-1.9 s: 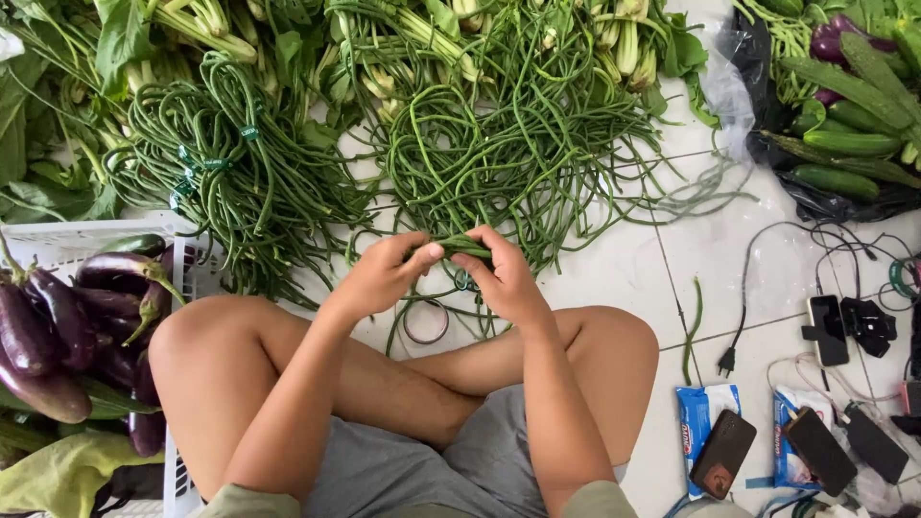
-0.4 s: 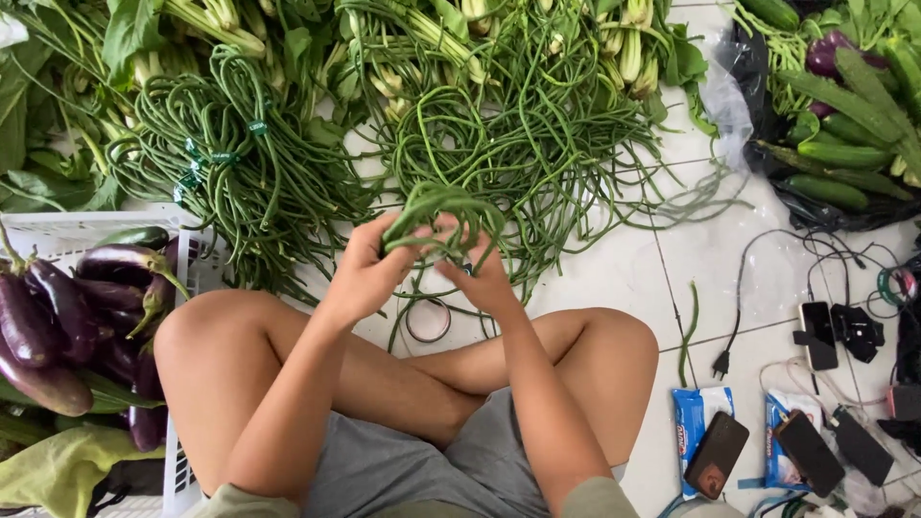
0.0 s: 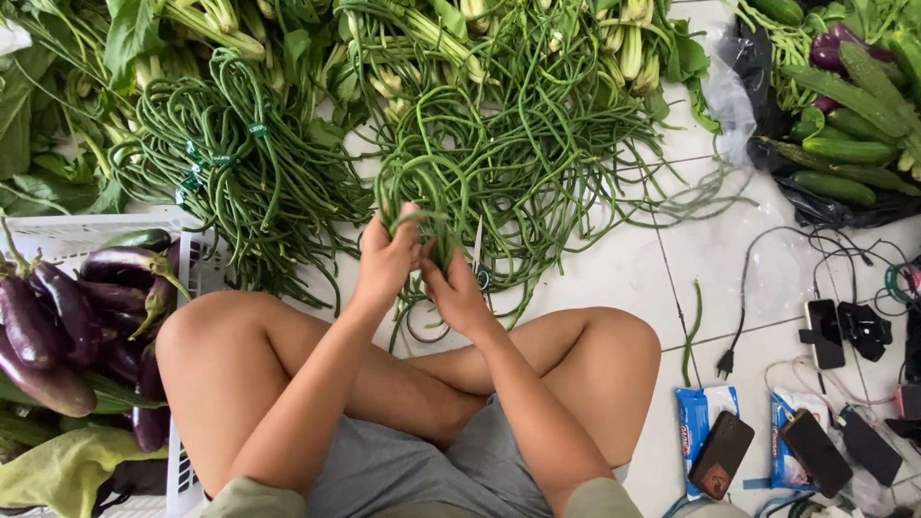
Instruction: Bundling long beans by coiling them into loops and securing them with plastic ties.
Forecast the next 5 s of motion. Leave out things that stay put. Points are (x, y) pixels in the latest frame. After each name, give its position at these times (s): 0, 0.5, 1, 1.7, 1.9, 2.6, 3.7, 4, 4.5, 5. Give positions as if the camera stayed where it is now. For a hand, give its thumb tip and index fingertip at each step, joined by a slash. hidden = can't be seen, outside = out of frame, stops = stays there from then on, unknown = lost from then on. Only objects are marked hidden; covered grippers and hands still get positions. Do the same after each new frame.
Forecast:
looped bundle of long beans: (417, 216) (431, 224) (384, 198) (364, 198) (381, 210) (391, 219) (406, 223) (391, 219) (418, 228) (412, 226)
roll of green printed tape: (426, 321) (426, 321) (426, 321) (423, 306) (441, 271) (440, 260) (456, 257) (443, 253) (458, 248) (455, 259)
left hand: (409, 211)/(419, 222) (463, 243)/(447, 240) (419, 224)/(404, 228) (392, 212)/(375, 242) (414, 226)/(398, 251) (419, 233)/(416, 249) (435, 219)/(446, 246) (415, 212)/(435, 235) (443, 233)/(448, 258) (442, 230)/(445, 259)
right hand: (428, 258)/(420, 267) (430, 278)/(433, 258) (437, 274)/(439, 232) (446, 301)/(442, 290) (458, 266)/(463, 254) (461, 268)/(447, 273) (490, 245)/(461, 240) (478, 259)/(459, 261) (490, 255)/(469, 256) (485, 249)/(464, 250)

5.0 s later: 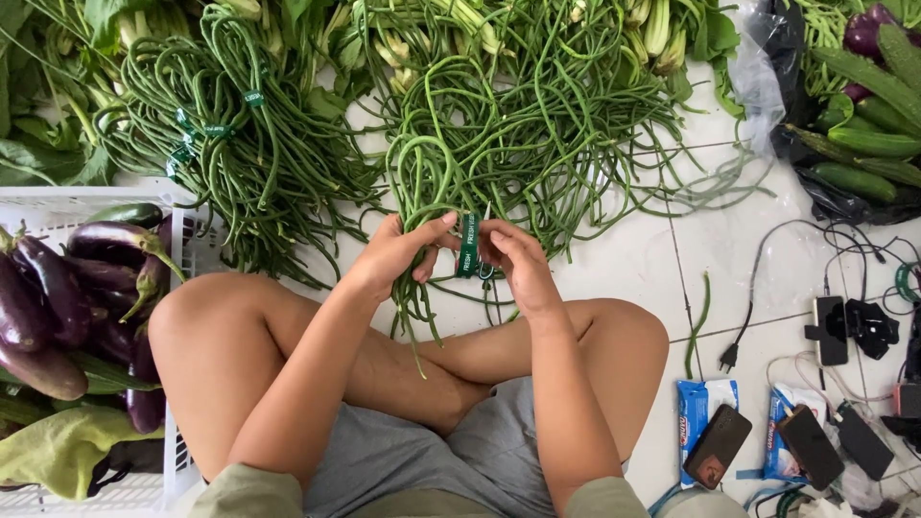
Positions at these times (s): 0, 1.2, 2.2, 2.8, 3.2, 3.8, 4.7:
looped bundle of long beans: (420, 206) (415, 210) (407, 208) (390, 201) (415, 210) (445, 222) (445, 232)
roll of green printed tape: (466, 245) (458, 244) (445, 248) (437, 242) (450, 270) (443, 290) (445, 296)
left hand: (452, 213)/(454, 242) (452, 224)/(439, 248) (437, 225)/(433, 241) (419, 212)/(416, 215) (446, 221)/(423, 238) (423, 223)/(431, 221) (456, 254)/(431, 234)
right hand: (495, 233)/(472, 233) (458, 248)/(468, 228) (452, 245)/(456, 249) (453, 260)/(461, 269) (454, 262)/(454, 264) (436, 260)/(434, 264) (424, 242)/(448, 205)

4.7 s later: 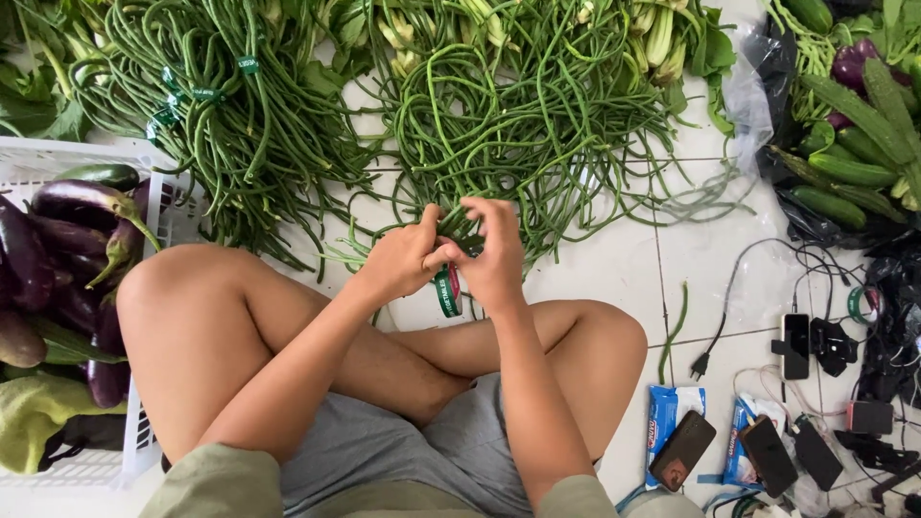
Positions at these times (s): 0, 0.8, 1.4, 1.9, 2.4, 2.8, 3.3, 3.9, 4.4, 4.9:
looped bundle of long beans: (453, 226) (454, 202) (436, 190) (451, 217) (456, 269) (439, 252) (450, 229) (432, 210) (431, 230) (436, 222)
roll of green printed tape: (449, 291) (457, 262) (446, 255) (441, 266) (439, 235) (437, 204) (468, 189) (455, 236) (451, 274) (451, 263)
left hand: (464, 250)/(437, 228) (436, 225)/(427, 203) (423, 200)/(415, 213) (441, 225)/(423, 236) (446, 278)/(442, 268) (426, 253)/(425, 242) (449, 238)/(441, 219) (419, 222)/(416, 217) (422, 247)/(430, 236) (438, 229)/(425, 231)
right hand: (434, 235)/(462, 199) (489, 234)/(497, 237) (438, 255)/(433, 256) (440, 255)/(435, 248) (447, 232)/(436, 226) (454, 190)/(434, 184) (477, 176)/(458, 172) (439, 232)/(441, 253) (469, 271)/(454, 256) (446, 267)/(446, 264)

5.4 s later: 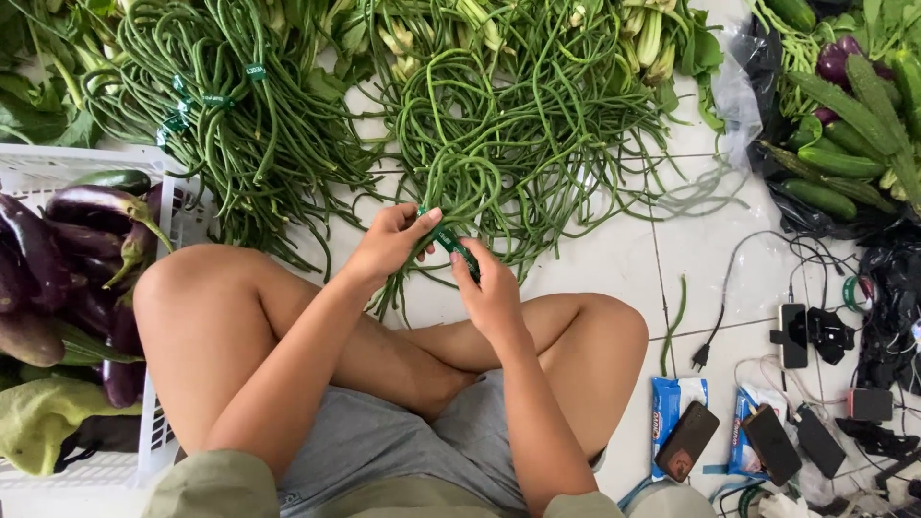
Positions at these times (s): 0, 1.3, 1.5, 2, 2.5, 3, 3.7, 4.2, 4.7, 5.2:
looped bundle of long beans: (439, 209) (401, 181) (403, 176) (413, 175) (421, 179) (426, 182) (426, 180) (387, 170) (408, 194) (394, 182)
roll of green printed tape: (460, 253) (439, 204) (447, 196) (459, 201) (463, 208) (464, 209) (461, 208) (456, 237) (450, 270) (450, 270)
scissors with black and teal handles: hidden (489, 254) (443, 274) (437, 264) (440, 263) (440, 263) (439, 265) (468, 259) (507, 249) (502, 254)
left hand: (438, 210)/(436, 227) (393, 175)/(403, 197) (395, 174)/(406, 196) (401, 181)/(411, 197) (408, 185)/(414, 190) (414, 182)/(415, 212) (411, 181)/(418, 207) (400, 165)/(403, 183) (420, 211)/(421, 207) (408, 202)/(394, 228)
right hand: (455, 256)/(458, 245) (486, 253)/(479, 274) (451, 271)/(437, 299) (450, 261)/(430, 291) (450, 258)/(432, 288) (453, 257)/(431, 287) (443, 262)/(429, 289) (459, 253)/(456, 270) (509, 262)/(517, 260) (509, 262)/(515, 267)

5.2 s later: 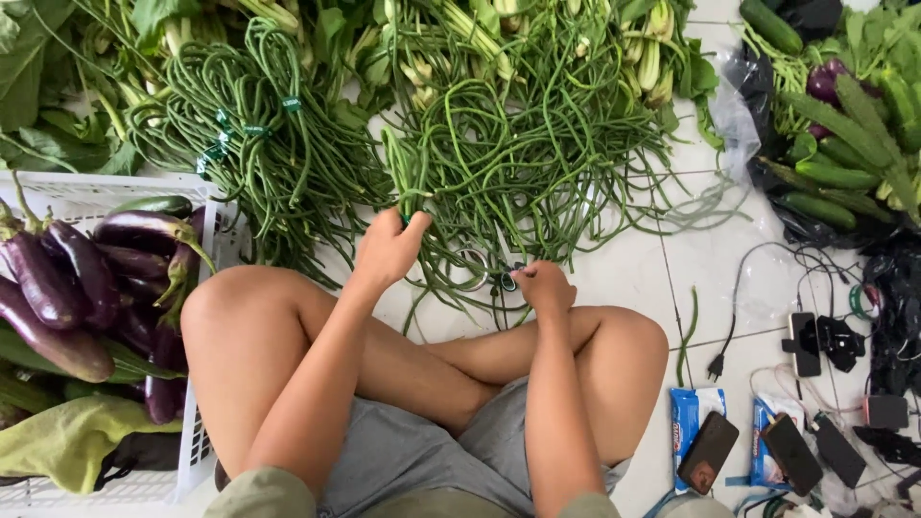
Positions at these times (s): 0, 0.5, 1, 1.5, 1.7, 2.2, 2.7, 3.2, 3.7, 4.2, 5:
looped bundle of long beans: (409, 194) (424, 203) (364, 188) (320, 149) (278, 86) (272, 98) stops
scissors with black and teal handles: (509, 263) (514, 283) stops
left hand: (420, 216)/(408, 240) (433, 231)/(436, 229) (383, 210)/(390, 190) (334, 169)/(259, 146) (269, 157)/(206, 132) (342, 158)/(322, 139) (443, 205)/(434, 191) (439, 239)/(418, 207) (457, 239)/(441, 223) (445, 214)/(447, 214) (413, 172)/(398, 162)
right hand: (516, 272)/(523, 278) (462, 257)/(455, 235) (391, 246)/(383, 266) (355, 207)/(348, 212) (296, 138)/(320, 149) (289, 193)/(297, 144) (438, 282)/(436, 256) (464, 252)/(470, 230) (467, 243)/(478, 230) (484, 235)/(484, 225) (524, 225)/(508, 215)

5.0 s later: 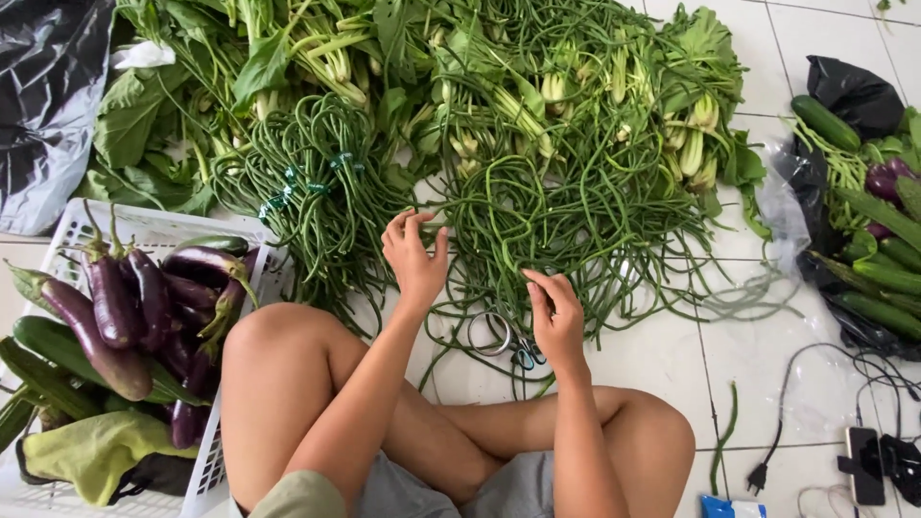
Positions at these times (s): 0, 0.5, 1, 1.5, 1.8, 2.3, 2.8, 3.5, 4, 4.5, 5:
single long green bean: (535, 270) (573, 263) (543, 263) (603, 251) (600, 261) (572, 244) (472, 208) (394, 157) (486, 243) (492, 244) (506, 246)
single long green bean: hidden hidden hidden hidden hidden hidden (507, 272) (537, 244) (518, 259) (502, 242) (527, 244)
left hand: (443, 228)/(431, 218) (453, 247)/(433, 239) (489, 277)/(480, 264) (485, 304)/(484, 284) (505, 299)/(507, 272) (506, 283)/(510, 287) (438, 219)/(473, 215) (360, 206)/(384, 178) (489, 252)/(505, 283) (489, 250)/(494, 268) (472, 252)/(472, 279)
right hand: (534, 282)/(522, 272) (594, 286)/(583, 283) (552, 291)/(545, 269) (636, 301)/(621, 278) (642, 321)/(631, 304) (622, 286)/(591, 289) (514, 291)/(516, 288) (570, 268)/(560, 274) (517, 303)/(519, 293) (500, 287)/(505, 266) (583, 264)/(568, 257)

